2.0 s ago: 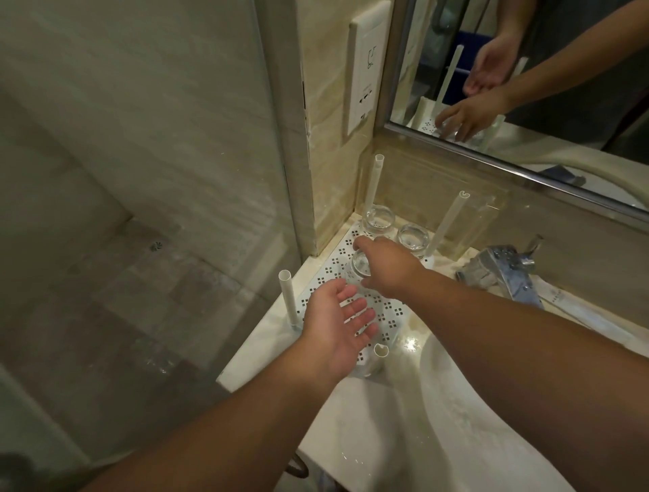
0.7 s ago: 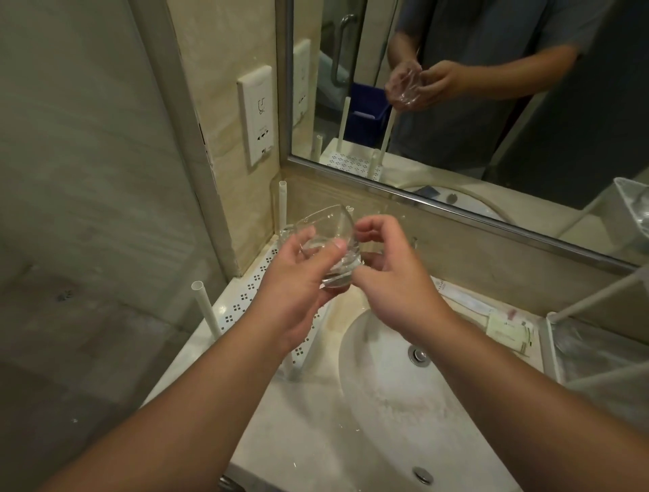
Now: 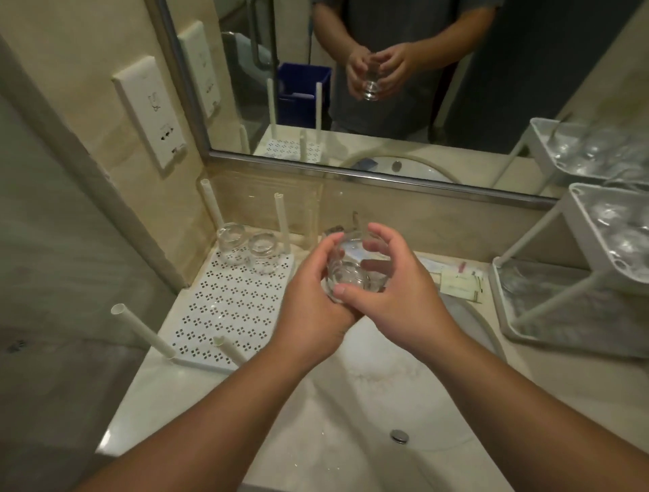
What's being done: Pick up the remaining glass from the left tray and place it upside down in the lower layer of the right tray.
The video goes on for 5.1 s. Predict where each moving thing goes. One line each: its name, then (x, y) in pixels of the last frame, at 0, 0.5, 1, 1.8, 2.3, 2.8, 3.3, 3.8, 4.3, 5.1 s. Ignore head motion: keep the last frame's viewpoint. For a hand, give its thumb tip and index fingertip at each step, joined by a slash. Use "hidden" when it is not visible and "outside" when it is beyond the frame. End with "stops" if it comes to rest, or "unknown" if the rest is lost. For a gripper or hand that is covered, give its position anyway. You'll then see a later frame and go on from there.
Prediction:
clear drinking glass: (355, 266) (514, 317) (605, 354) (613, 314) (594, 304) (595, 299) (583, 298) stops
left hand: (373, 302)/(350, 236) (532, 356)/(509, 285) (620, 388)/(588, 328) (613, 341)/(598, 307) (603, 324)/(592, 298) (615, 315)/(596, 292) (569, 353)/(582, 365) (423, 275)/(426, 302) (268, 218)/(278, 210) (218, 259)/(226, 258)
right hand: (330, 289)/(365, 221) (493, 327)/(529, 283) (586, 362)/(620, 328) (586, 317)/(615, 300) (570, 294)/(593, 288) (579, 294)/(601, 288) (598, 344)/(591, 350) (452, 287)/(447, 314) (283, 237)/(283, 232) (253, 260)/(261, 233)

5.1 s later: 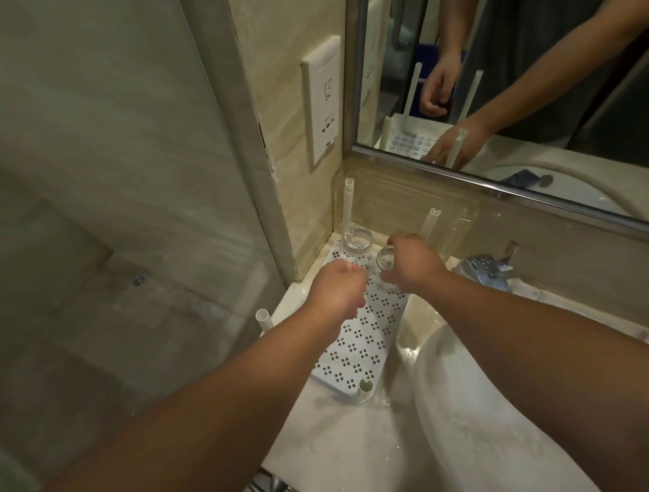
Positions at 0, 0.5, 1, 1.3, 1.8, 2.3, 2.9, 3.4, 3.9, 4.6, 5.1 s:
clear drinking glass: (388, 264) (388, 258) (365, 273) (369, 268) (405, 259) (490, 308) outside outside outside outside outside
left hand: (358, 276)/(364, 275) (360, 287)/(372, 303) (346, 229)/(410, 284) (358, 233)/(387, 262) (448, 310)/(422, 243) (532, 368)/(505, 286) outside outside outside outside outside
right hand: (380, 275)/(390, 246) (373, 274)/(389, 234) (368, 309)/(366, 260) (375, 292)/(387, 247) (390, 306)/(435, 211) (465, 354)/(512, 268) outside outside outside outside outside

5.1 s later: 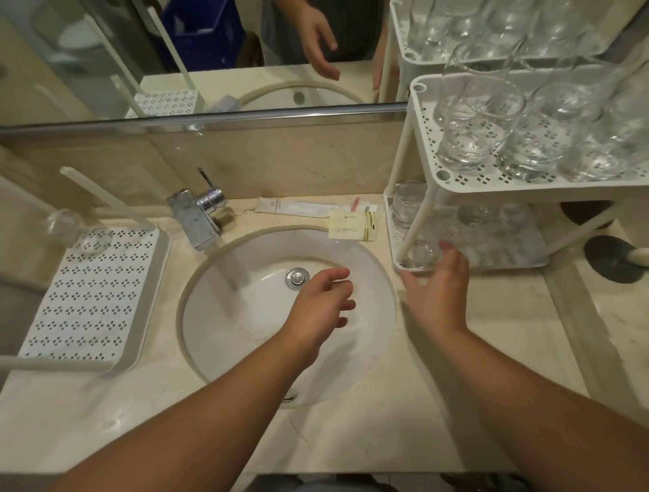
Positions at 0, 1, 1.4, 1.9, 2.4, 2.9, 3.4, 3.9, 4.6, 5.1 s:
clear drinking glass: (78, 232) (78, 232) (78, 232) (72, 227) (54, 231) outside (142, 273) (211, 246) (283, 281) (403, 304)
left hand: (349, 285)/(351, 273) (30, 282)/(36, 264) outside outside outside outside/(23, 253) (114, 240)/(160, 271) (199, 220)/(226, 236) (282, 325)/(278, 250) (400, 346)/(404, 282)
right hand: (401, 270)/(440, 242) (83, 275)/(84, 237) (30, 256)/(29, 216) (42, 247)/(58, 205) (20, 248)/(41, 213) outside (113, 308)/(111, 251) (195, 298)/(201, 242) (261, 324)/(287, 247) (378, 340)/(409, 278)

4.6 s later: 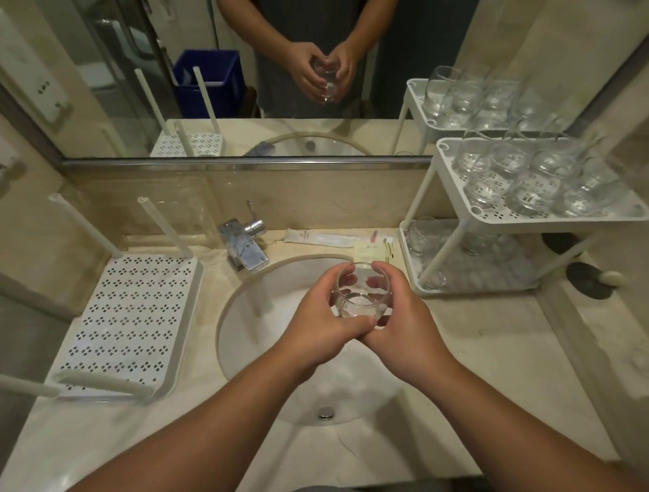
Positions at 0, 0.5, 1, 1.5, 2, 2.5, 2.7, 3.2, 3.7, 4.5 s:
clear drinking glass: (361, 292) (449, 313) (494, 286) (497, 261) (493, 264) stops
left hand: (374, 324)/(358, 266) (457, 344)/(448, 294) (512, 307)/(482, 269) (513, 272)/(486, 249) (506, 278)/(477, 257) (494, 285)/(477, 263) (487, 286)/(479, 266) (539, 265)/(546, 240) (620, 204)/(626, 175) (642, 156)/(640, 132)
right hand: (345, 329)/(367, 263) (431, 344)/(453, 291) (482, 309)/(507, 269) (503, 249)/(497, 247) (494, 255)/(484, 255) (490, 275)/(524, 253) (506, 280)/(543, 255) (527, 265)/(580, 223) (612, 213)/outside (585, 150)/(613, 137)

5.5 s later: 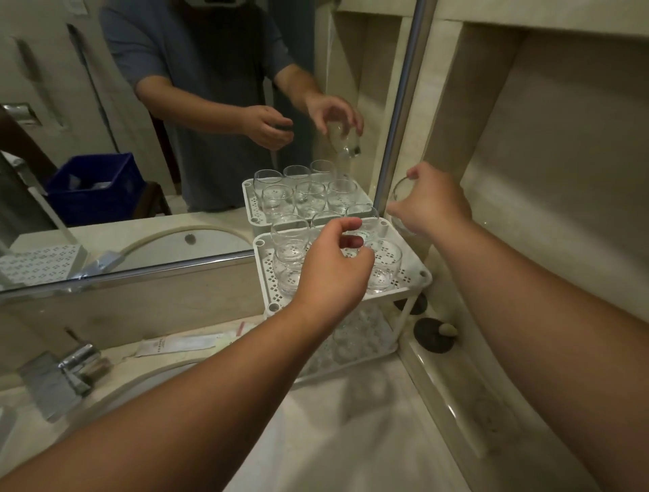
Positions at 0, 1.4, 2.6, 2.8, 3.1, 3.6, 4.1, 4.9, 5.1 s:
clear drinking glass: (406, 203) (379, 362) (362, 330) (354, 332) (355, 333) (360, 321) (357, 311) (361, 318) (361, 318)
left hand: (366, 245)/(362, 216) (368, 388)/(360, 347) (344, 350)/(333, 315) (338, 351)/(328, 318) (339, 353)/(327, 316) (339, 351)/(330, 312) (337, 354)/(346, 305) (361, 349)/(357, 317) (364, 341)/(367, 320)
right hand: (387, 202)/(408, 172) (365, 369)/(382, 334) (349, 336)/(368, 313) (342, 337)/(358, 316) (343, 340)/(358, 318) (349, 326)/(366, 307) (350, 311)/(364, 292) (387, 314)/(397, 296) (375, 282)/(398, 255)

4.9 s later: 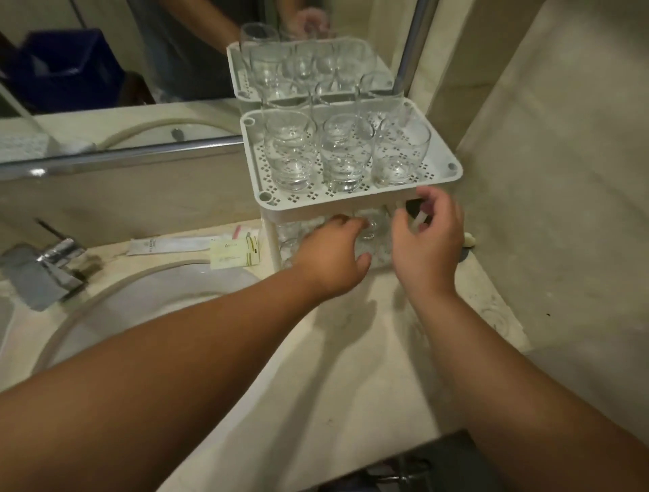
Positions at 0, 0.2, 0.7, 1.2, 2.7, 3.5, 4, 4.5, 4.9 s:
clear drinking glass: (399, 152) (399, 152) (393, 150) (414, 140) (379, 250) (368, 243) (370, 239) (372, 235) hidden
left hand: (369, 251)/(366, 217) (374, 240)/(379, 217) (366, 181)/(369, 158) (366, 182)/(364, 152) (346, 275)/(346, 243) (336, 273)/(331, 245) (269, 277)/(275, 266) (241, 243)/(245, 229) (262, 256)/(269, 228)
right hand: (404, 211)/(419, 190) (395, 165)/(429, 128) (370, 162)/(407, 94) (391, 142)/(438, 83) (362, 259)/(389, 226) (352, 252)/(377, 223) (313, 235)/(327, 218) (279, 224)/(293, 212) (280, 227)/(288, 214)

